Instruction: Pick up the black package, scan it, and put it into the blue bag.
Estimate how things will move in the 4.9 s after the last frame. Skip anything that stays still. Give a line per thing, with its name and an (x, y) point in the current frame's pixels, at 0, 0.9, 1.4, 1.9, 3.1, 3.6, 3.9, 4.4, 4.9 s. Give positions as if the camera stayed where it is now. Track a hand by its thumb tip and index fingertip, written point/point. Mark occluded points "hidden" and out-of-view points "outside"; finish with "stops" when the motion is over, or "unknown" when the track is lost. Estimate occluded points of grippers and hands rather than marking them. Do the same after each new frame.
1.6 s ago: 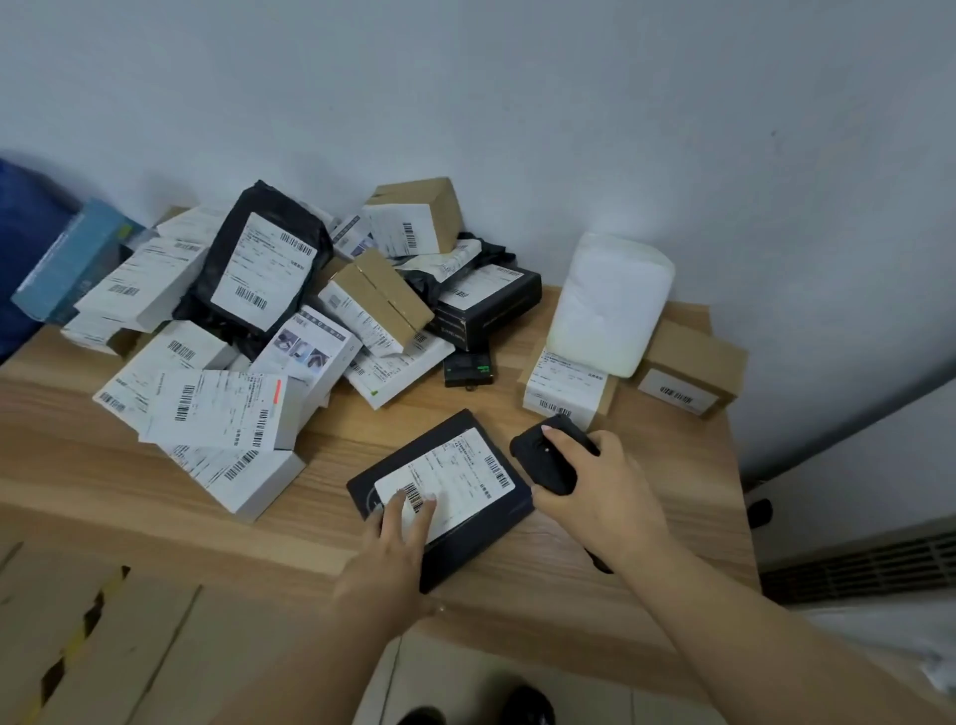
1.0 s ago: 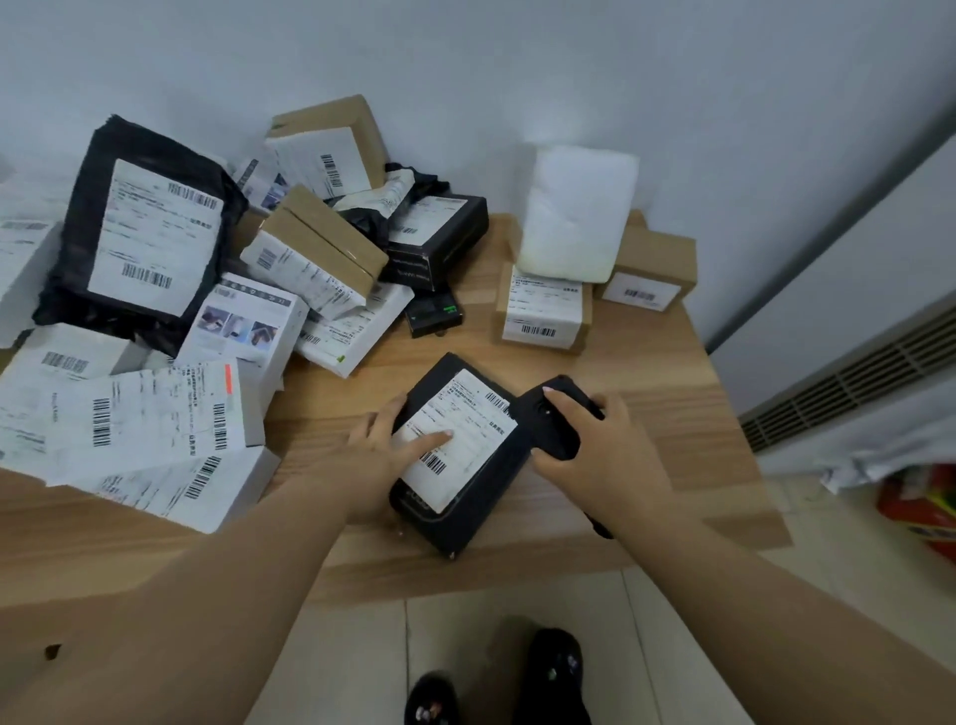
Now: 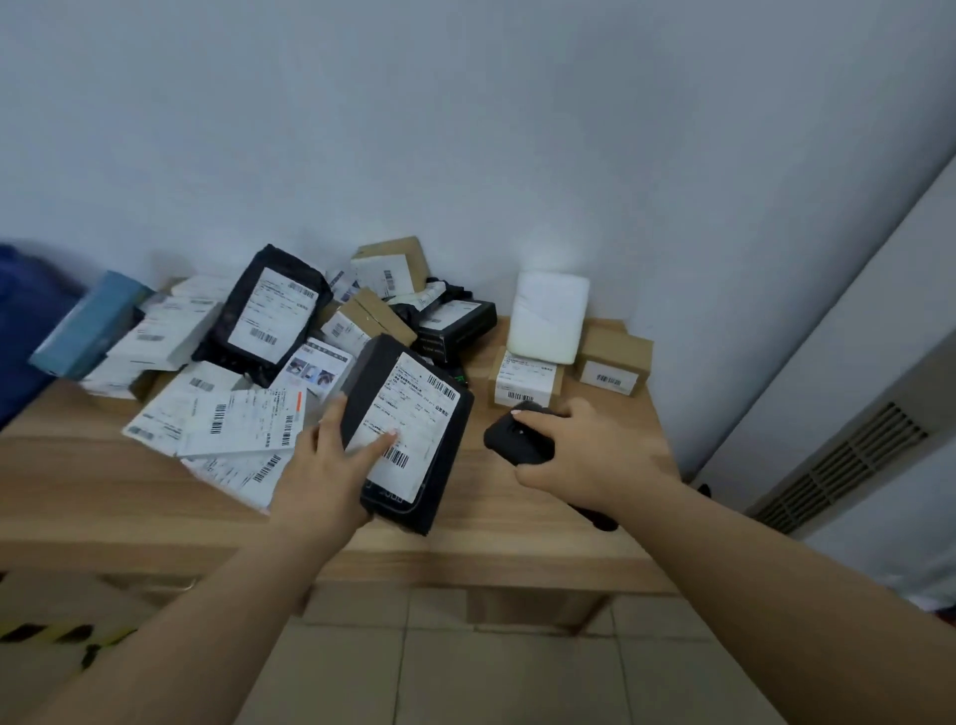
flat black box with white label: (403, 431) (217, 436) outside outside outside outside outside (10, 422) (30, 441)
black handheld barcode scanner: (529, 442) (447, 415) outside outside outside outside outside (37, 410) (55, 432)
left hand: (371, 519)/(389, 434) (270, 516)/(183, 433) outside outside outside outside outside outside outside/(11, 429)
right hand: (515, 461)/(514, 400) (422, 439)/(424, 345) outside outside outside outside outside (17, 412)/(61, 399) (35, 434)/(77, 423)

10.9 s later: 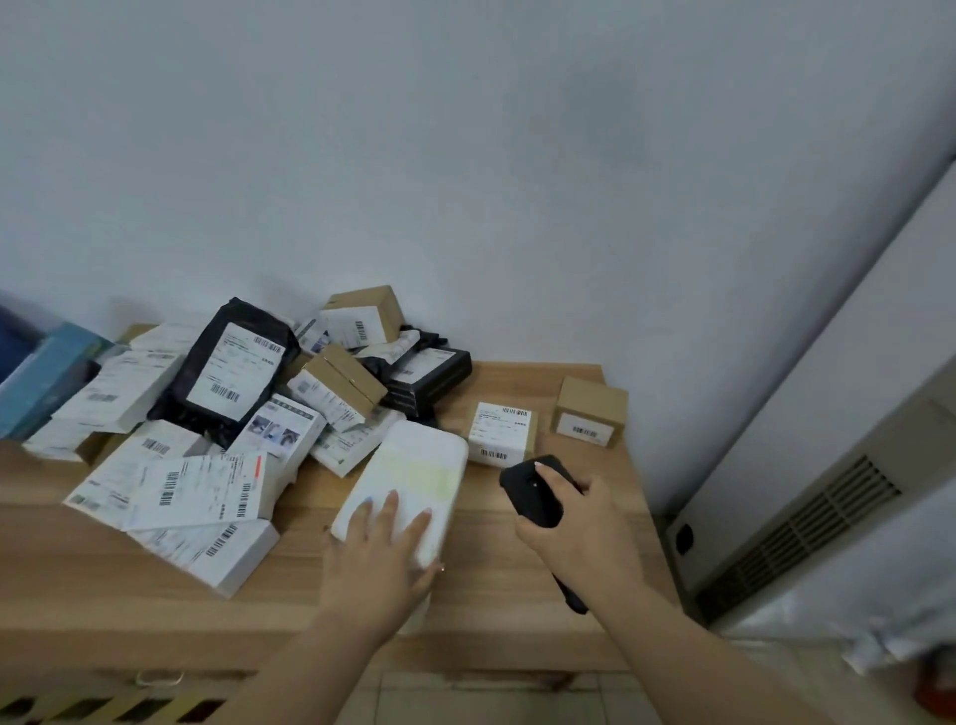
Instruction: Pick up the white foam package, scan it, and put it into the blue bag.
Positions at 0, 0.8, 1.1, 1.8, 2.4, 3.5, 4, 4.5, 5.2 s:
black handheld barcode scanner: (539, 499) (575, 504) (607, 500) (555, 503) (523, 481) (512, 476) (440, 458) (376, 461) outside
white foam package: (403, 493) (433, 504) (460, 519) (460, 524) (408, 498) (416, 500) (327, 460) (221, 479) outside
left hand: (444, 554)/(426, 503) (468, 550)/(409, 476) (496, 534)/(435, 479) (446, 553)/(393, 477) (414, 610)/(384, 521) (396, 556)/(352, 475) (324, 543)/(254, 430) (214, 588)/(96, 468) unknown
right hand: (520, 511)/(540, 456) (557, 519)/(575, 461) (589, 513)/(609, 461) (544, 518)/(556, 466) (506, 493)/(524, 446) (498, 490)/(511, 439) (436, 479)/(415, 419) (376, 490)/(334, 429) outside

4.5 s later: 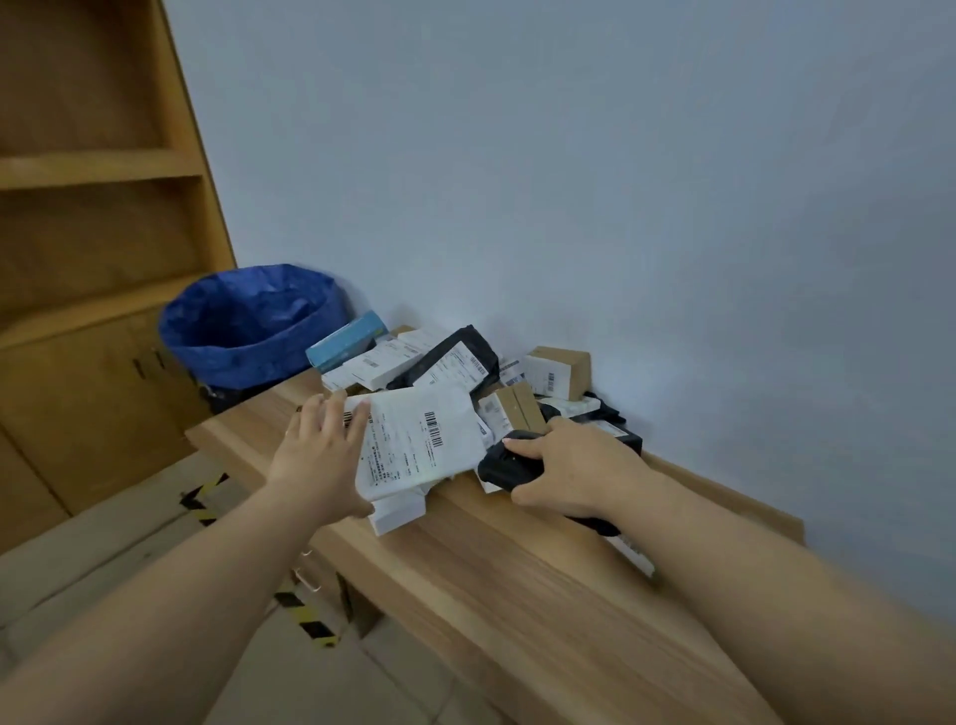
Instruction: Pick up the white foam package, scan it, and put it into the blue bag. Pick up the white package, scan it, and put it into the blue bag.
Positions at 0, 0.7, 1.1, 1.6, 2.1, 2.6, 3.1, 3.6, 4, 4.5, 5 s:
black handheld barcode scanner: (517, 466) (120, 319) outside (52, 224) (156, 225) (258, 279) (292, 348) (294, 371) (285, 343) (241, 287) (211, 282)
white foam package: (412, 439) outside outside outside (107, 209) (226, 263) (276, 330) (281, 359) (268, 365) stops
left hand: (383, 500)/(363, 390) (5, 395)/outside outside outside (110, 238)/(98, 204) (217, 282)/(221, 260) (259, 347)/(271, 328) (262, 374)/(276, 356) (255, 337)/(261, 330) (227, 281)/(244, 271) (215, 275)/(242, 262)
right hand: (508, 485)/(498, 430) (91, 335)/(121, 285) outside (35, 233)/(55, 208) (142, 230)/(164, 215) (244, 280)/(270, 275) (282, 347)/(305, 347) (284, 367)/(307, 371) (274, 341)/(298, 339) (229, 288)/(255, 282) (202, 282)/(230, 273)

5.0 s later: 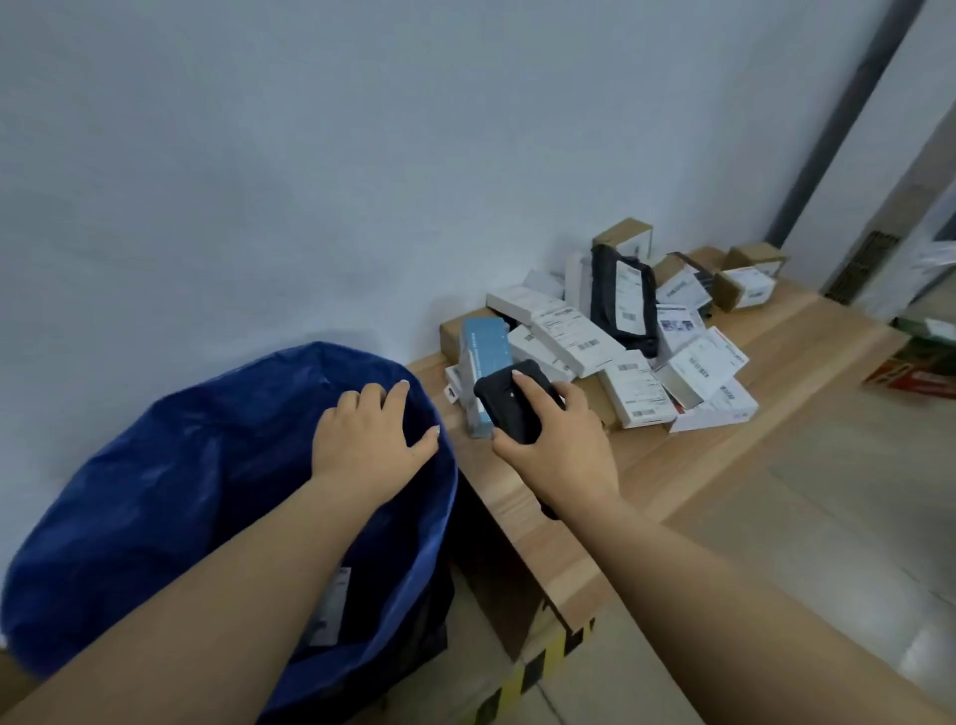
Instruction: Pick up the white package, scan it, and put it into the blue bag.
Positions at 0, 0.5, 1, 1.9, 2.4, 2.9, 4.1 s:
black handheld barcode scanner: (517, 407) (803, 356) (883, 299) (785, 308) (760, 333) (768, 281) (826, 226)
small white package with red-marked label: (704, 365) (704, 365) (704, 365) (701, 363) (685, 379) (672, 301) (703, 235)
left hand: (436, 420)/(400, 372) (715, 378)/(668, 340) (791, 305)/(752, 276) (752, 363)/(694, 326) (719, 382)/(676, 340) (718, 311)/(677, 264) (745, 257)/(724, 195)
right hand: (494, 428)/(518, 368) (787, 376)/(797, 321) (869, 311)/(880, 272) (786, 319)/(767, 291) (761, 344)/(742, 321) (773, 291)/(747, 265) (843, 233)/(799, 208)

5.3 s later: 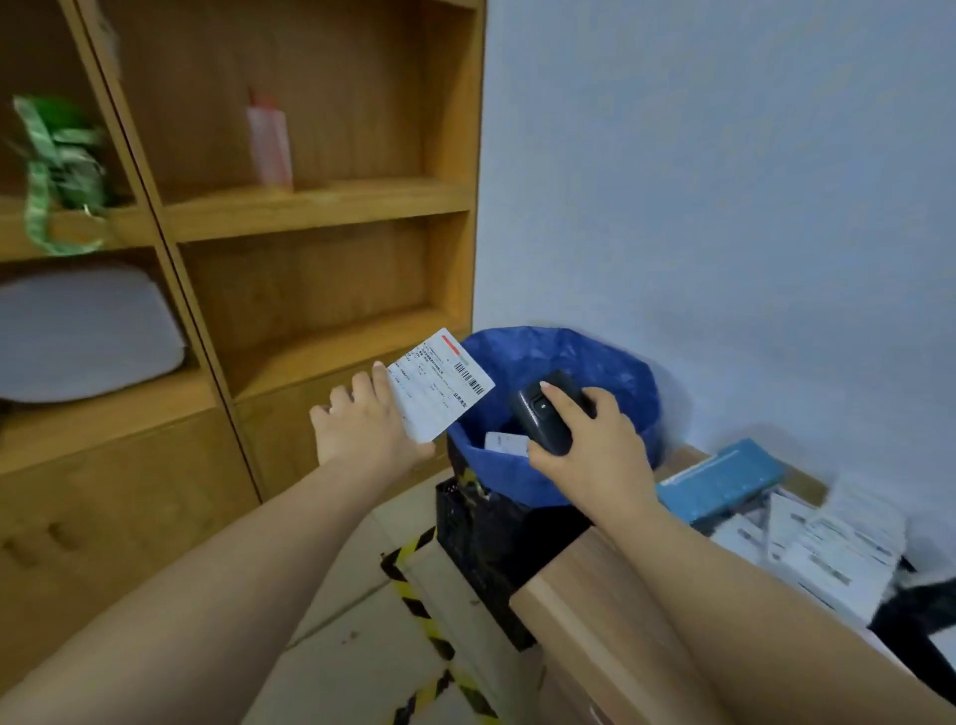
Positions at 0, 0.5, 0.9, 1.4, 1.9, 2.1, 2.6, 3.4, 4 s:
black handheld barcode scanner: (550, 417) (475, 346) (521, 327) (572, 357) (552, 419) (552, 433) (552, 451) (546, 410) (564, 374)
small white package with red-marked label: (429, 390) (397, 332) (462, 306) (521, 338) (523, 399) (524, 410) (521, 432) (517, 383) hidden
left hand: (441, 430)/(375, 353) (401, 366)/(358, 309) (464, 332)/(434, 286) (518, 354)/(507, 321) (519, 412)/(510, 385) (520, 424)/(511, 397) (515, 447)/(514, 417) (514, 389)/(517, 370) (545, 353)/(564, 338)
right hand: (530, 442)/(546, 382) (460, 360)/(478, 325) (505, 338)/(526, 316) (552, 359)/(582, 351) (539, 415)/(566, 416) (539, 429)/(565, 431) (539, 445)/(565, 449) (531, 407)/(560, 407) (546, 370)/(585, 369)

